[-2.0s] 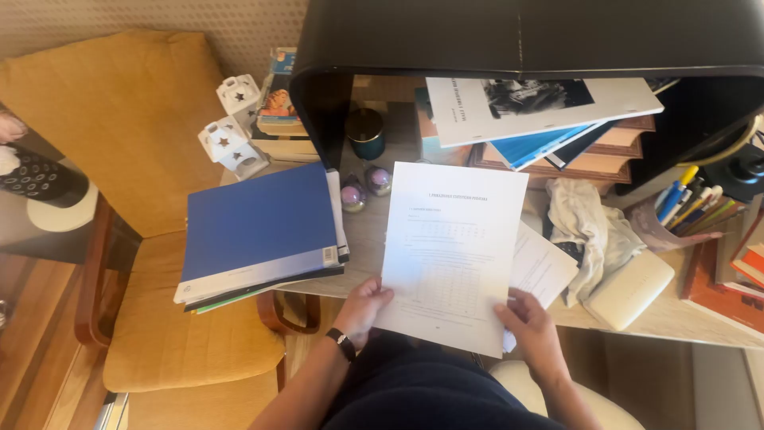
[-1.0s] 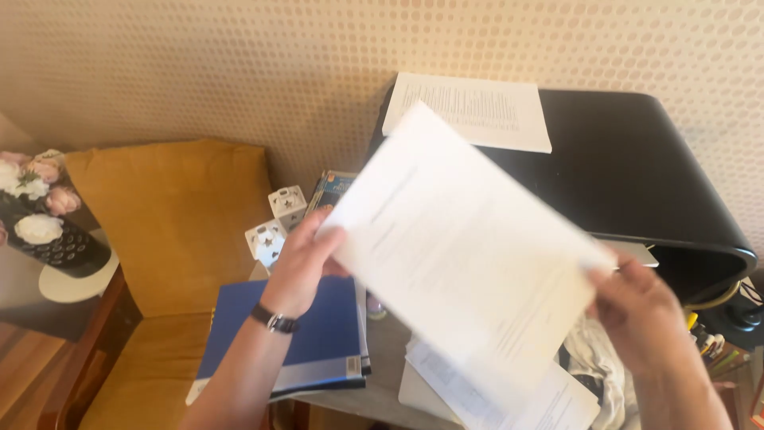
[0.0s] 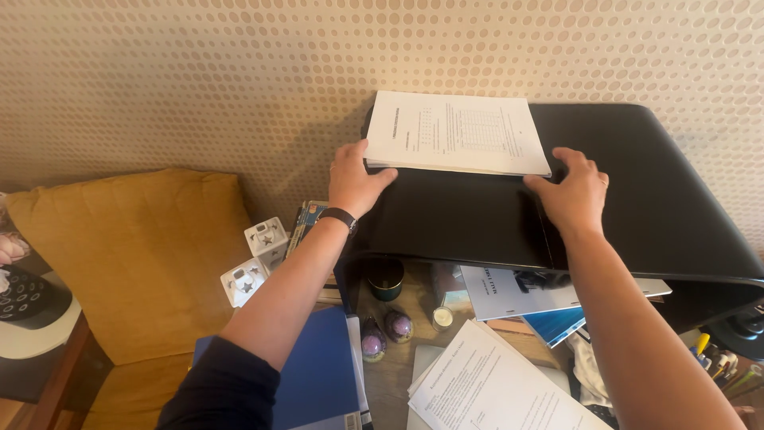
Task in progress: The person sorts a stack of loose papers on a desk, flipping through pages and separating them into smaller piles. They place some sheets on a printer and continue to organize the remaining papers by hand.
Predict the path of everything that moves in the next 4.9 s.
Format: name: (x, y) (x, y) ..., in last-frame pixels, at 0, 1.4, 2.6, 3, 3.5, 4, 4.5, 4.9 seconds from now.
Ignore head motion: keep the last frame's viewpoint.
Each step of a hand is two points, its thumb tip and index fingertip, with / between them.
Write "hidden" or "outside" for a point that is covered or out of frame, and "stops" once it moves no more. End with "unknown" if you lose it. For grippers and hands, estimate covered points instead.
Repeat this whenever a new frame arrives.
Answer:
stack of loose printed pages: (495, 387) (488, 400) (499, 416) (501, 424) (495, 420) (482, 419) stops
left hand: (397, 173)/(365, 145) (425, 419)/(418, 404) (417, 377)/(404, 366) (408, 376)/(402, 357) (428, 381)/(392, 358) outside/(401, 384) outside/(437, 411) outside/(444, 415)
right hand: (526, 182)/(558, 156) (552, 429)/(571, 405) outside/(570, 423) outside outside outside/(566, 416) outside/(579, 416) outside/(579, 417)

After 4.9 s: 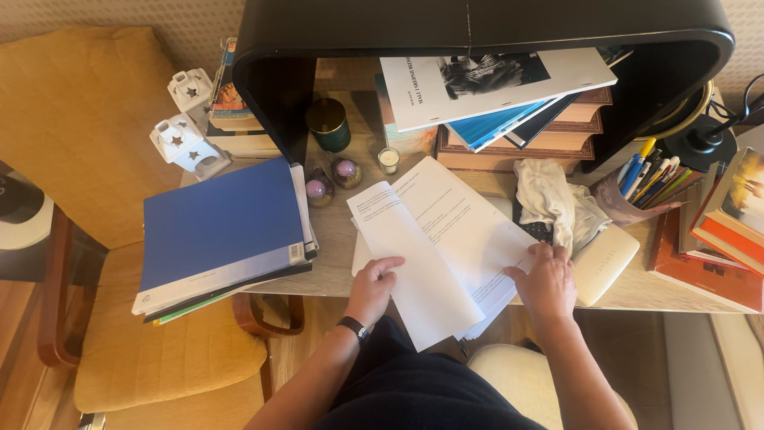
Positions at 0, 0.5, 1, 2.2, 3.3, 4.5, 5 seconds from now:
stack of loose printed pages: (436, 254) (434, 250) (410, 244) (406, 245) (405, 240) (370, 241) (386, 244)
left hand: (393, 276)/(402, 261) (386, 268)/(403, 252) (427, 260)/(430, 257) (414, 260)/(411, 247) (402, 245)/(413, 242) (344, 265)/(344, 254) (378, 275)/(383, 263)
right hand: (511, 270)/(533, 252) (518, 264)/(528, 260) (468, 280)/(471, 280) (439, 290)/(440, 273) (425, 323)/(433, 255) (525, 272)/(547, 249) (389, 331)/(390, 270)

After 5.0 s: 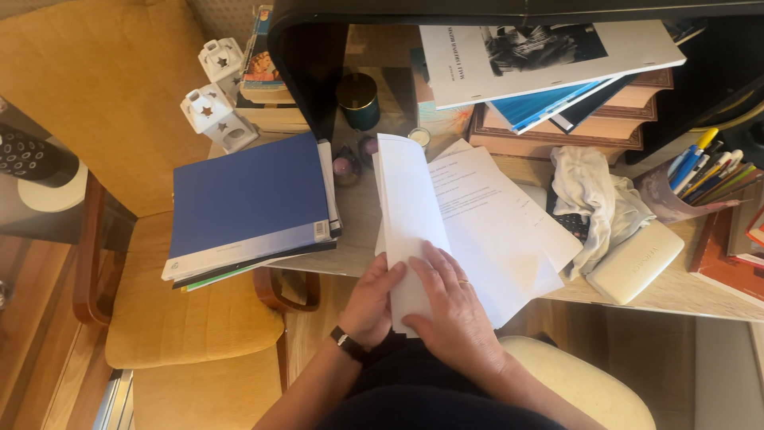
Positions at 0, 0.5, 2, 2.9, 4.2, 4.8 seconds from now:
stack of loose printed pages: (412, 233) (415, 232) (412, 230) (408, 229) (388, 225) (404, 217)
left hand: (402, 264)/(408, 252) (399, 256)/(408, 252) (404, 262)/(409, 251) (398, 263)/(398, 237) (370, 250)/(381, 247) (393, 248)/(398, 235)
right hand: (410, 321)/(415, 260) (418, 308)/(422, 265) (417, 319)/(427, 252) (507, 264)/(524, 235) (392, 289)/(400, 253) (430, 264)/(433, 245)

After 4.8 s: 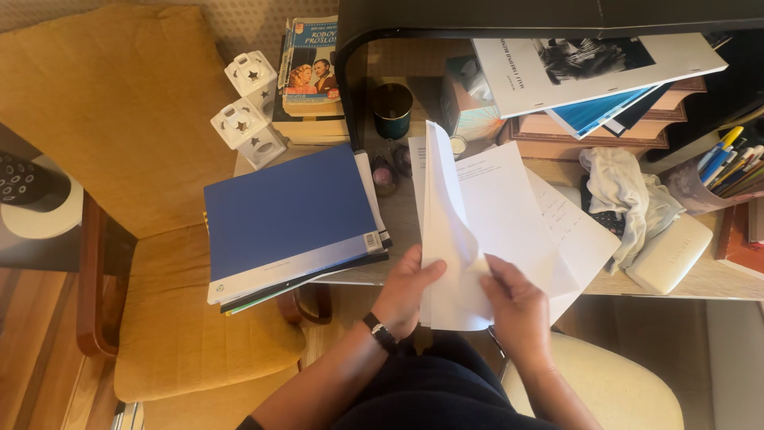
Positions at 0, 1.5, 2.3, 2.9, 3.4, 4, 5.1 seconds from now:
stack of loose printed pages: (451, 233) (467, 232) (467, 235) (440, 241) (445, 239) (471, 232) (469, 233)
left hand: (444, 265)/(444, 251) (446, 256)/(455, 265) (456, 263)/(457, 254) (402, 257)/(406, 254) (413, 259)/(415, 257) (457, 258)/(463, 260) (467, 274)/(467, 260)
right hand: (485, 280)/(483, 259) (447, 298)/(476, 252) (464, 283)/(475, 266) (621, 287)/(622, 288) (567, 274)/(573, 261) (459, 267)/(485, 250) (467, 255)/(484, 247)

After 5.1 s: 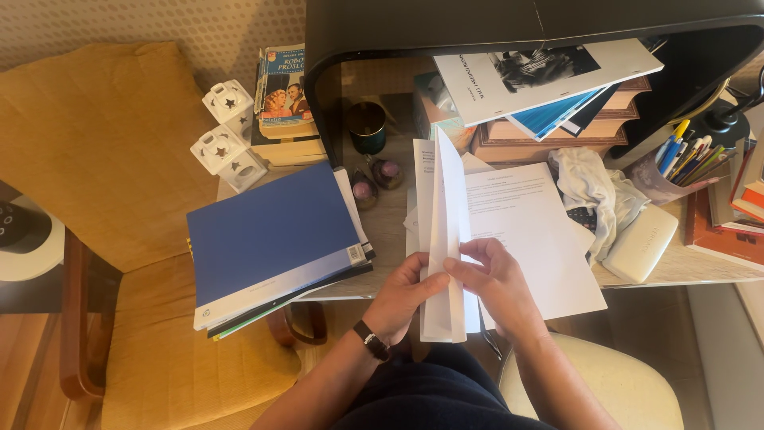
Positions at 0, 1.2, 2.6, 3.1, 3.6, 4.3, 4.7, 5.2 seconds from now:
stack of loose printed pages: (444, 235) (431, 240) (455, 244) (466, 243) (491, 238) (485, 236) (486, 236) (478, 239)
left hand: (446, 275)/(446, 262) (406, 276)/(407, 259) (440, 278)/(445, 278) (450, 272)/(458, 269) (511, 290)/(483, 249) (503, 282)/(478, 243) (509, 281)/(480, 242) (469, 270)/(473, 254)
right hand: (442, 255)/(459, 248) (512, 258)/(513, 254) (456, 268)/(493, 226) (497, 269)/(511, 238) (509, 268)/(512, 243) (507, 265)/(504, 241) (504, 266)/(502, 247) (515, 263)/(508, 264)

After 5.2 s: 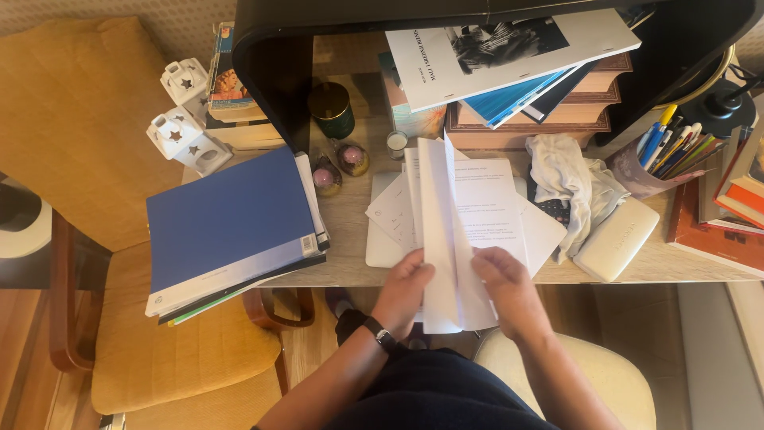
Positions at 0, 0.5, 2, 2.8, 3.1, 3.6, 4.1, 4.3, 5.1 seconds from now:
stack of loose printed pages: (444, 234) (361, 235) (412, 238) (409, 239) (349, 245) (352, 250) (420, 246) stops
left hand: (433, 265)/(440, 250) (319, 252)/(325, 244) (415, 260)/(421, 249) (393, 259)/(395, 257) (304, 257)/(307, 256) (309, 261)/(309, 264) (420, 265)/(432, 257) (399, 261)/(402, 225) (405, 262)/(409, 263)
right hand: (478, 261)/(473, 261) (539, 259)/(541, 256) (411, 282)/(436, 271) (466, 262)/(466, 256) (525, 259)/(527, 254) (527, 262)/(533, 260) (417, 272)/(459, 232) (467, 263)/(491, 226) (427, 271)/(447, 243)

